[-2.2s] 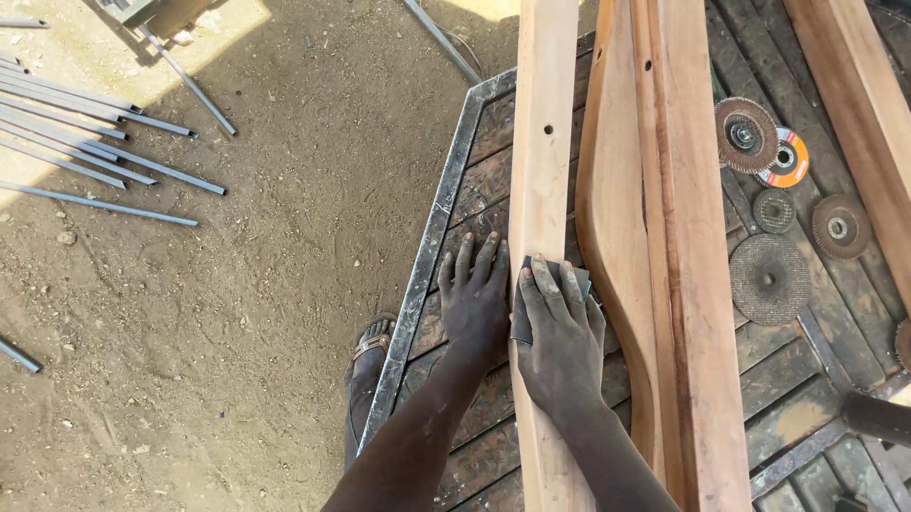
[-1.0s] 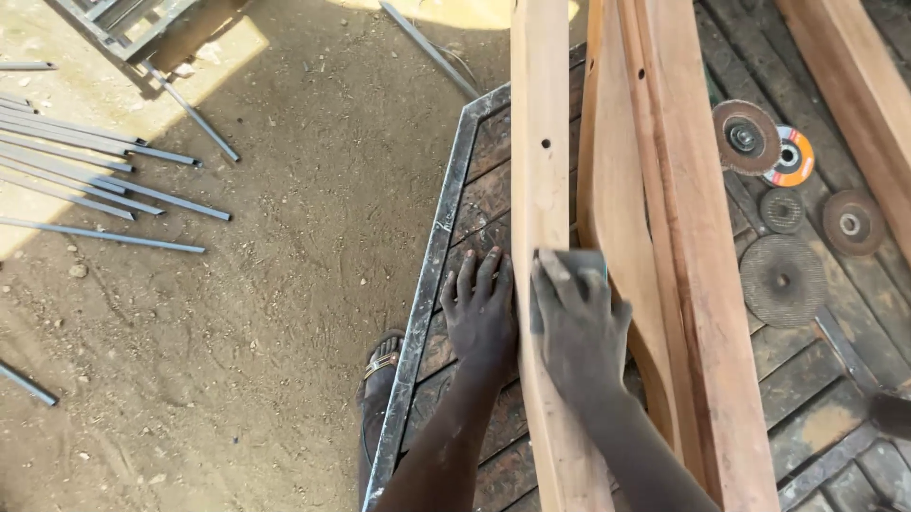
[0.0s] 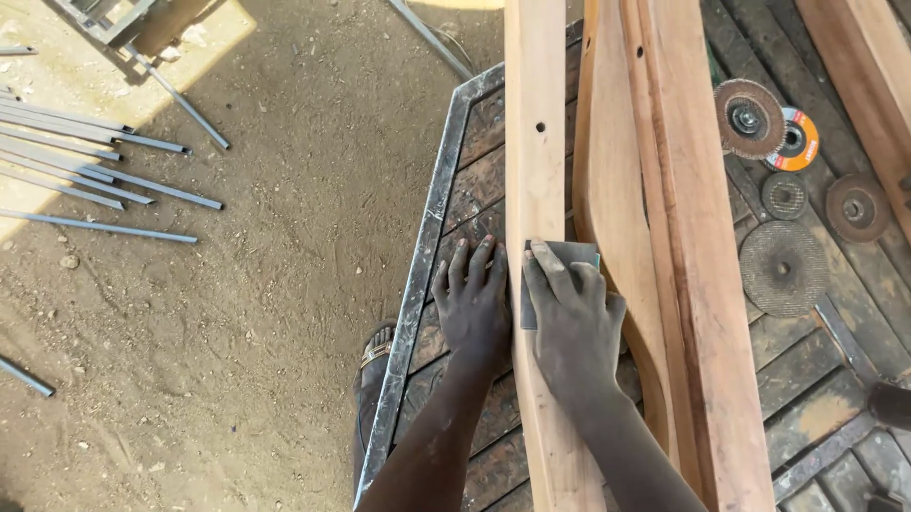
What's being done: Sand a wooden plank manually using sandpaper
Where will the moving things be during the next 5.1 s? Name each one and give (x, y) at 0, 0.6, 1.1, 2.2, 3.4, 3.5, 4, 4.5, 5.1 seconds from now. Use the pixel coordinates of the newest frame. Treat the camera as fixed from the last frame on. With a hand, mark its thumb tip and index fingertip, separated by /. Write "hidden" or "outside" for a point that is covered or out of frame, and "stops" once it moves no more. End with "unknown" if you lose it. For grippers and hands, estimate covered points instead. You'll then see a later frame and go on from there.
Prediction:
dark folded sandpaper: (559, 280) (558, 259) (563, 261) (576, 339) (585, 352) (587, 329) (586, 308) (576, 322) (573, 203)
right hand: (555, 307)/(529, 250) (554, 294)/(531, 236) (555, 294)/(530, 233) (549, 378)/(548, 302) (556, 381)/(555, 314) (558, 360)/(554, 300) (575, 348)/(554, 289) (559, 359)/(551, 290) (549, 228)/(548, 171)

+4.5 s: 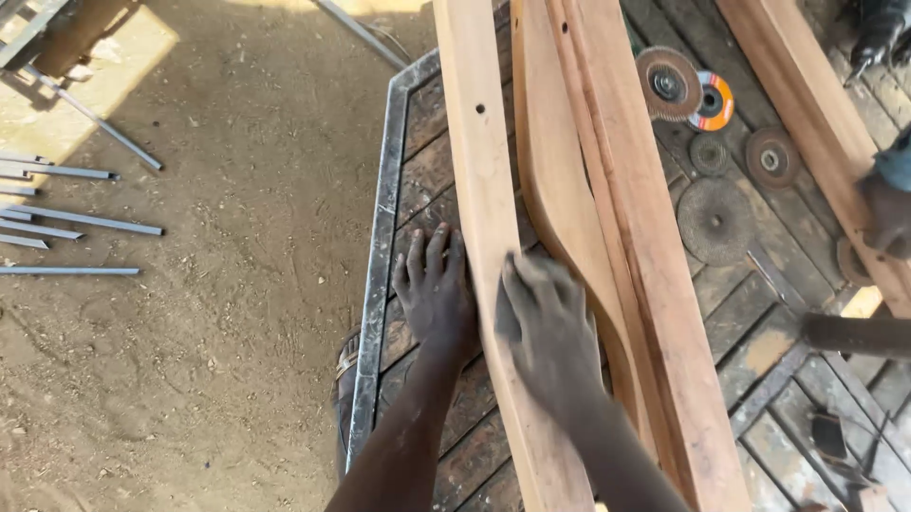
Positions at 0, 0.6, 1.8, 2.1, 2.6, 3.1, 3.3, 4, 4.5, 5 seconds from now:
dark folded sandpaper: (535, 292) (518, 178) outside (591, 483) (562, 416) (556, 419) (557, 426) (563, 438) (564, 450) (563, 456)
left hand: (465, 264)/(462, 232) (465, 262)/(462, 230) (480, 365)/(478, 324) (499, 396)/(485, 360) (493, 384)/(484, 354) (489, 382)/(481, 352) (488, 382)/(480, 352) (492, 381)/(483, 351) (489, 378)/(482, 351) (524, 292)/(478, 284)
right hand: (524, 330)/(508, 265) (499, 205)/(489, 149) outside/(581, 486) (560, 500)/(544, 439) (526, 452)/(522, 407) (520, 447)/(516, 404) (520, 457)/(515, 412) (529, 460)/(524, 415) (534, 468)/(529, 430) (526, 480)/(525, 436)

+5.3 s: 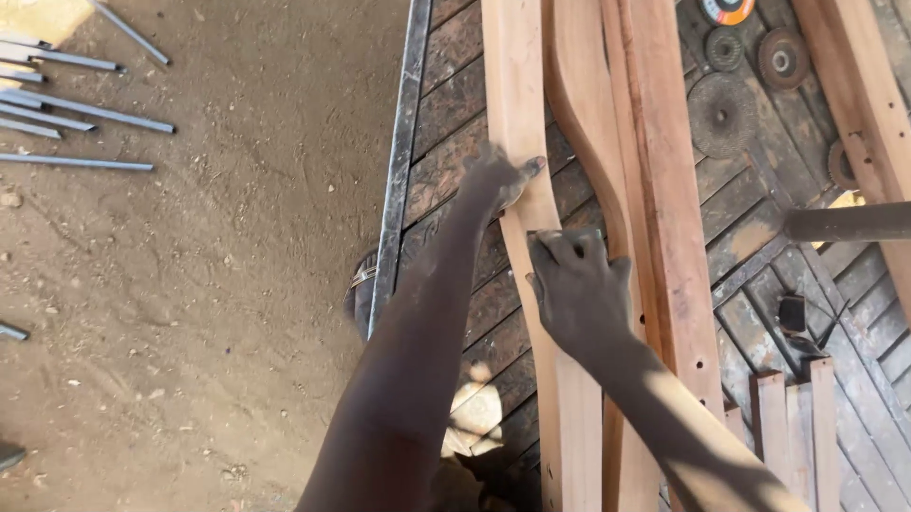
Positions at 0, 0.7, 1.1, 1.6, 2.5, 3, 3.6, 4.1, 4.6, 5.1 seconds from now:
dark folded sandpaper: (567, 257) (567, 256) (569, 262) (559, 243) (566, 246) (575, 221) (579, 210) (574, 222) (605, 371) (611, 394)
left hand: (535, 157)/(497, 156) (528, 172)/(503, 153) (536, 159)/(489, 142) (534, 163)/(494, 142) (531, 161)/(491, 139) (526, 185)/(523, 172) (540, 155)/(498, 141) (523, 184)/(503, 148) (542, 165)/(496, 161) (561, 298)/(516, 280)
right hand: (535, 279)/(538, 246) (537, 270)/(538, 244) (542, 286)/(537, 252) (534, 258)/(526, 228) (542, 257)/(532, 226) (557, 244)/(547, 213) (563, 233)/(552, 199) (558, 243)/(542, 207) (596, 400)/(575, 349) (572, 425)/(580, 367)

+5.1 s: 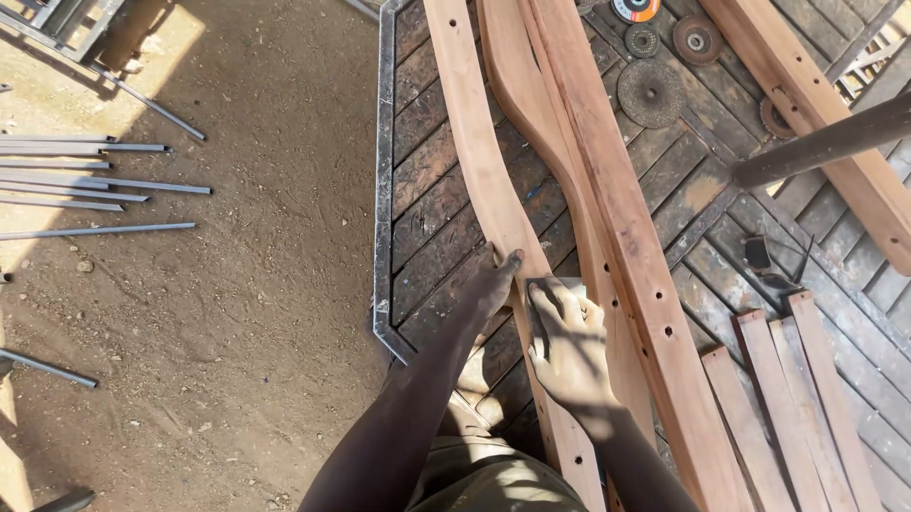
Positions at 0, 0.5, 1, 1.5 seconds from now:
dark folded sandpaper: (557, 303) (558, 315) (568, 317) (566, 286)
left hand: (520, 248)/(490, 248) (531, 267)/(503, 267) (556, 323)/(516, 279) (554, 312)/(548, 317)
right hand: (529, 334)/(529, 285) (537, 333)/(532, 291) (556, 335)/(535, 306) (546, 308)/(535, 281)

